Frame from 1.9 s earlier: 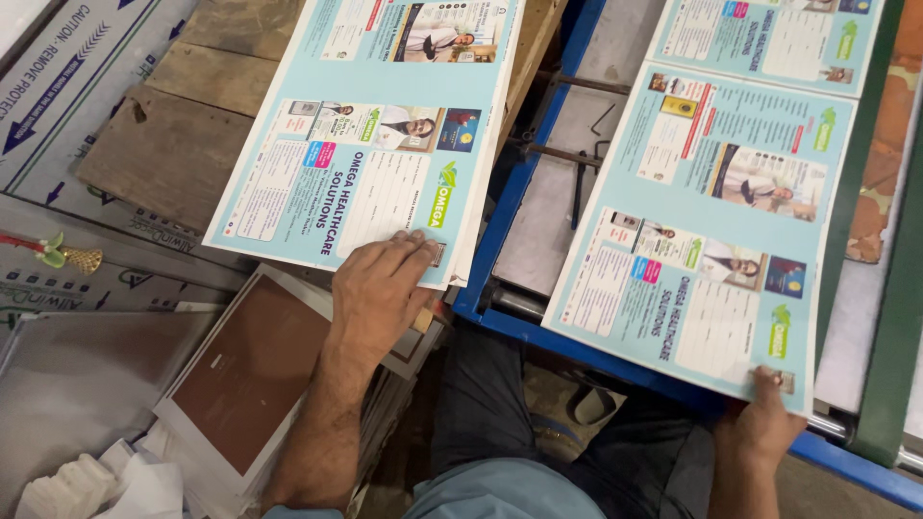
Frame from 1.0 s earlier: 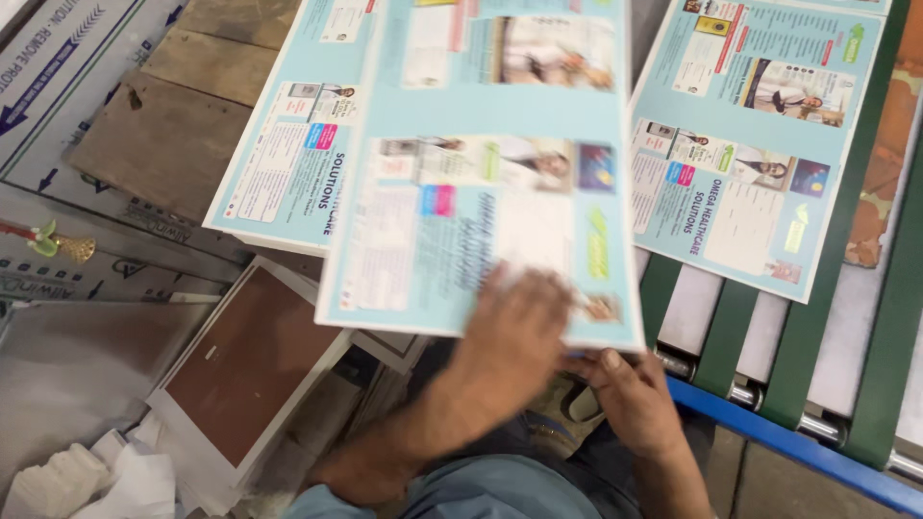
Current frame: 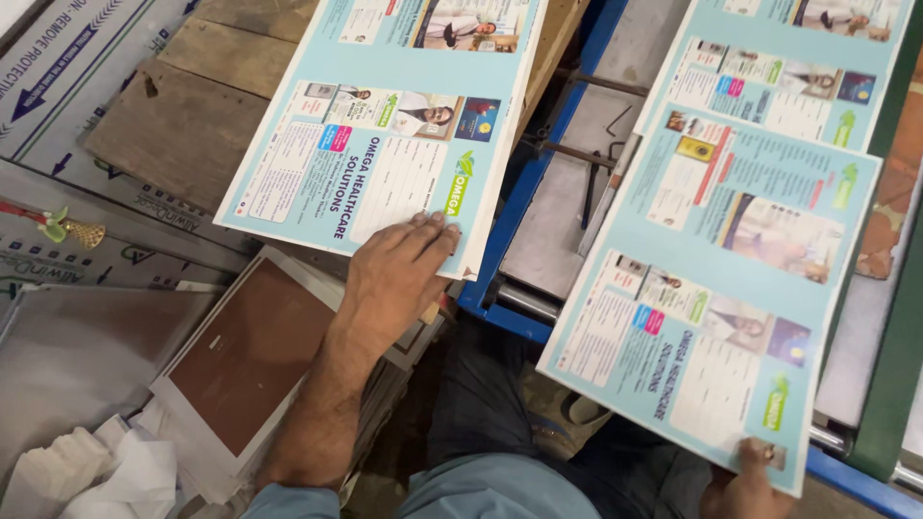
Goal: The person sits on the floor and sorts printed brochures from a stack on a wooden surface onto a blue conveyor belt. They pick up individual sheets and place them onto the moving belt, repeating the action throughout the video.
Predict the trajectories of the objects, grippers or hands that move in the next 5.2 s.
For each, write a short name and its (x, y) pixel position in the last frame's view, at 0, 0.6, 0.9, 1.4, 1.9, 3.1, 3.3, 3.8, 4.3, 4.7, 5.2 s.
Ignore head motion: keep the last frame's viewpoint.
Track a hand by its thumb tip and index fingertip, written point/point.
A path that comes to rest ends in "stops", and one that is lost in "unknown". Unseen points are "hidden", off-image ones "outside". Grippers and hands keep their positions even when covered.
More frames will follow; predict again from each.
light blue Omega brochure sheet: (710, 277) (717, 253) (740, 217) (811, 35) (811, 35) (811, 35) (811, 35) (811, 35) (811, 35) hidden hidden
light blue Omega brochure sheet: (404, 69) (404, 69) (407, 67) (405, 69) (529, 119) (711, 270) (722, 252) (799, 25) stops
light blue Omega brochure sheet: hidden hidden hidden hidden (409, 70) (409, 70) (409, 70) (403, 72) (495, 111) (629, 172) (746, 249)
left hand: (443, 275)/(453, 229) (436, 257)/(445, 221) (441, 257)/(438, 221) (400, 243)/(407, 208) (575, 389)/(573, 314) (430, 274)/(437, 225) (429, 277)/(435, 231) (425, 280)/(433, 233) (545, 337)/(549, 279) (495, 313)/(476, 243) (436, 265)/(441, 223)
right hand: (745, 444)/(775, 425) (746, 409)/(771, 392) (758, 366)/(770, 352) (708, 378)/(695, 363) (610, 331)/(601, 305) (732, 441)/(745, 430) (749, 408)/(768, 394) (736, 378)/(725, 364) (612, 364)/(597, 333) (735, 356)/(741, 337) (782, 423)/(804, 400)

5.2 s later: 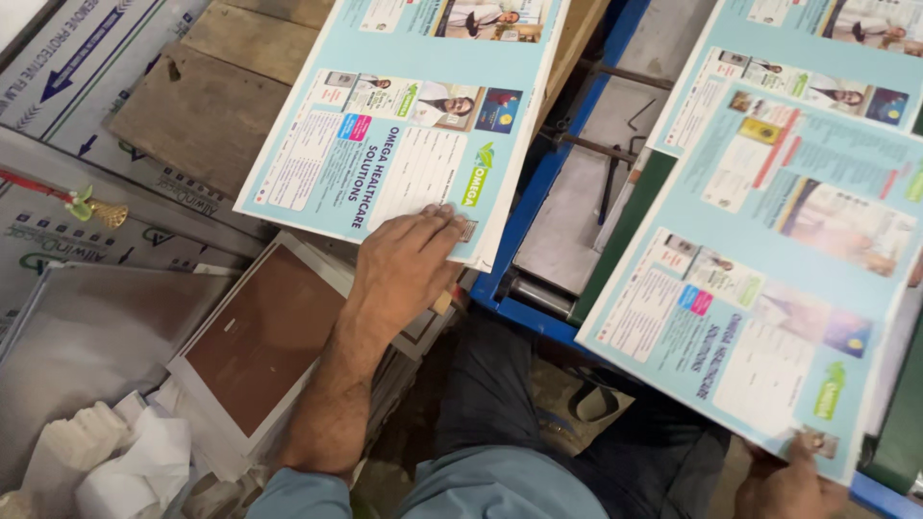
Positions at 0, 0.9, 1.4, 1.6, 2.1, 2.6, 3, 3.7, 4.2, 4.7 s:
light blue Omega brochure sheet: (772, 259) (757, 243) (851, 34) (851, 34) (851, 34) (851, 34) (851, 34) (851, 34) (851, 34) hidden
light blue Omega brochure sheet: (425, 61) (425, 61) (427, 64) (423, 65) (487, 93) (732, 200) (746, 269) (763, 225) (865, 31) (865, 31)
light blue Omega brochure sheet: hidden hidden hidden hidden (433, 62) (433, 62) (433, 62) (433, 62) (437, 68) (531, 117)
left hand: (452, 264)/(459, 222) (449, 270)/(458, 228) (432, 269)/(442, 225) (427, 247)/(439, 205) (520, 307)/(528, 255) (463, 282)/(470, 227) (455, 270)/(469, 226) (449, 275)/(457, 230) (435, 271)/(450, 227) (587, 376)/(596, 314)
right hand: (798, 437)/(821, 415) (771, 407)/(781, 391) (761, 399)/(753, 387) (746, 398)/(737, 385) (611, 352)/(600, 323) (782, 372)/(803, 367) (765, 443)/(792, 428) (775, 385)/(800, 370) (752, 378)/(739, 365) (612, 341)/(591, 323)

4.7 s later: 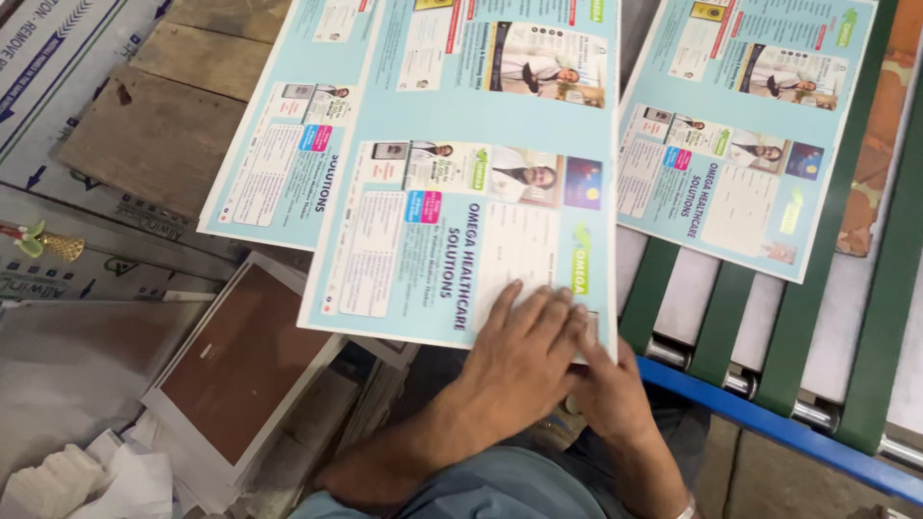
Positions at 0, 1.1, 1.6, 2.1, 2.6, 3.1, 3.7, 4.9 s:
light blue Omega brochure sheet: (487, 121) (693, 271) (722, 214) (742, 118) stops
light blue Omega brochure sheet: (296, 115) (296, 115) (296, 115) (395, 60) (383, 70) (571, 149) (699, 252) (771, 18)
light blue Omega brochure sheet: hidden hidden hidden hidden hidden (346, 71) (346, 71) (395, 69)
left hand: (568, 371)/(573, 309) (435, 268)/(440, 231) (430, 270)/(438, 236) (422, 273)/(429, 235) (382, 234)/(396, 204) (509, 330)/(502, 269) (434, 283)/(442, 237) (409, 271)/(423, 229)
right hand: (591, 335)/(570, 319) (747, 456)/(751, 442) (767, 376)/(772, 366) (758, 370)/(748, 362) (659, 348)/(645, 329) (690, 327)/(697, 319) (747, 425)/(775, 405) (719, 370)/(706, 355)

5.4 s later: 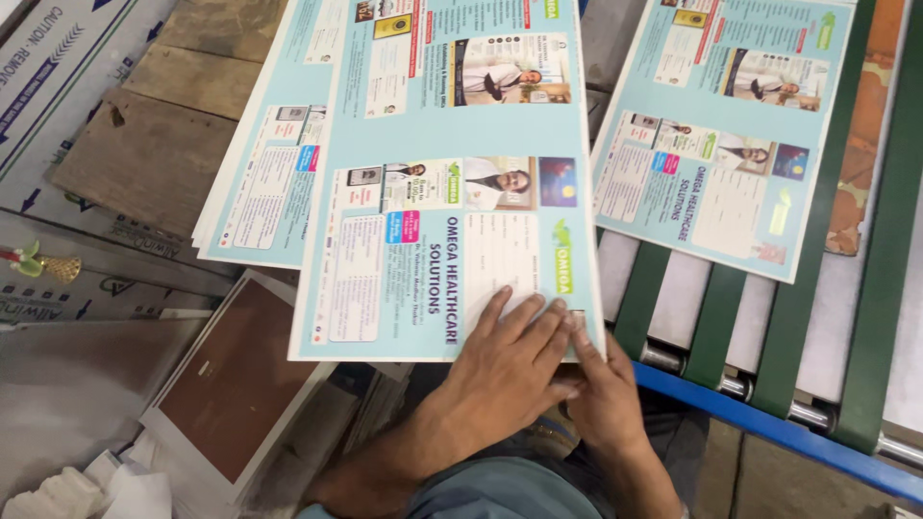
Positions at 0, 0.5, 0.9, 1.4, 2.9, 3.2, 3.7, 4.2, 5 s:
light blue Omega brochure sheet: (454, 136) (712, 204) (702, 265) (699, 250) (746, 39) stops
light blue Omega brochure sheet: (274, 137) (274, 137) (387, 89) (382, 102) (614, 163) (733, 220) (691, 275) (695, 239) (745, 51)
left hand: (563, 387)/(562, 319) (432, 282)/(437, 238) (426, 291)/(430, 249) (420, 277)/(427, 247) (465, 308)/(446, 241) (423, 283)/(423, 233) (417, 281)/(424, 239) (417, 287)/(420, 249) (370, 260)/(384, 223)
right hand: (588, 337)/(567, 322) (801, 376)/(808, 364) (779, 439)/(784, 426) (768, 427)/(767, 410) (708, 340)/(720, 328) (785, 367)/(814, 358) (720, 449)/(747, 432) (731, 389)/(754, 372) (699, 376)/(686, 361)

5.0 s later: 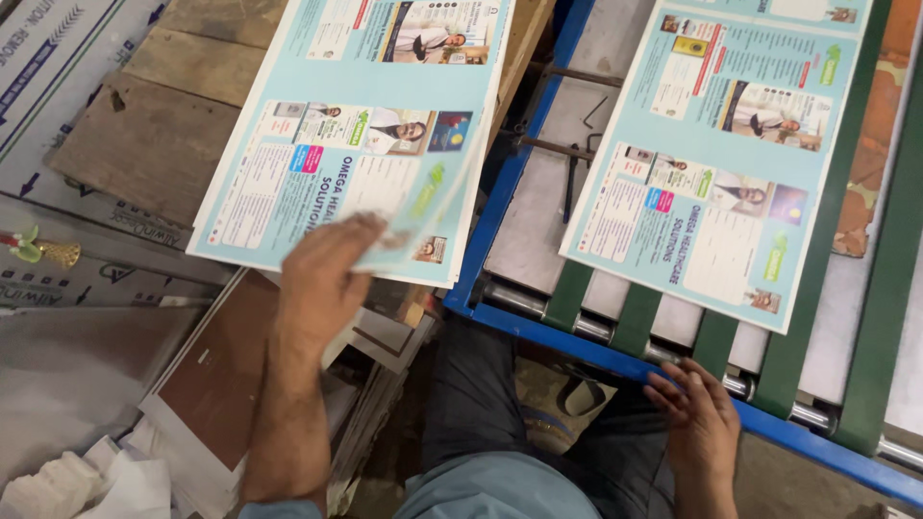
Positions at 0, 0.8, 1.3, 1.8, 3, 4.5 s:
light blue Omega brochure sheet: (375, 84) (677, 190) (704, 261) (695, 245) (761, 14) (761, 14)
light blue Omega brochure sheet: hidden (372, 75) (383, 82) (383, 88) (496, 129) (693, 253)
light blue Omega brochure sheet: hidden hidden hidden hidden (303, 119) (377, 89)
left hand: (368, 258)/(381, 220) (429, 296)/(430, 246) (428, 290)/(430, 243) (428, 291)/(427, 249) (572, 395)/(563, 323) (440, 277)/(426, 247)
right hand: (698, 377)/(685, 361) (744, 358)/(765, 342) (730, 428)/(756, 411) (726, 405)/(749, 389) (613, 342)/(608, 315) (739, 412)/(757, 398)

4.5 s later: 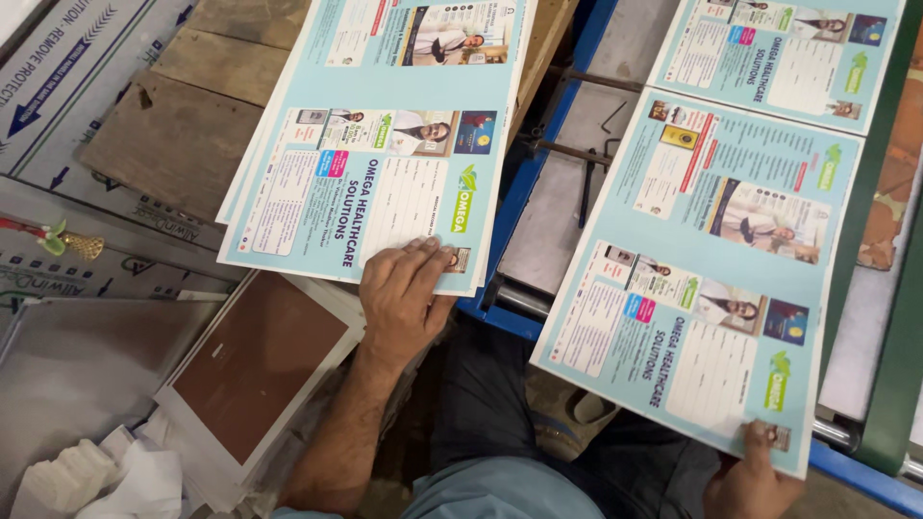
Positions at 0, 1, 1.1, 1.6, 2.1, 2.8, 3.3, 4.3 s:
light blue Omega brochure sheet: (714, 262) (782, 39) (782, 39) (782, 39) (782, 39) (782, 39) (782, 39) hidden
light blue Omega brochure sheet: (401, 89) (440, 110) (504, 128) (705, 211) (715, 283) (720, 247) (794, 47) (794, 47)
light blue Omega brochure sheet: hidden (296, 134) (296, 134) (296, 134) (411, 83) (403, 84) (393, 85) (703, 208)
left hand: (457, 278)/(444, 248) (478, 310)/(493, 268) (549, 363)/(559, 306) (442, 285)/(440, 235) (443, 296)/(449, 249) (460, 277)/(448, 244) (437, 280)/(430, 230) (436, 285)/(441, 235)
right hand: (754, 426)/(773, 412) (629, 372)/(611, 348) (600, 364)/(584, 340) (769, 374)/(789, 362) (754, 453)/(775, 438) (756, 407)/(776, 389) (755, 400)/(741, 388) (776, 388)/(793, 371)

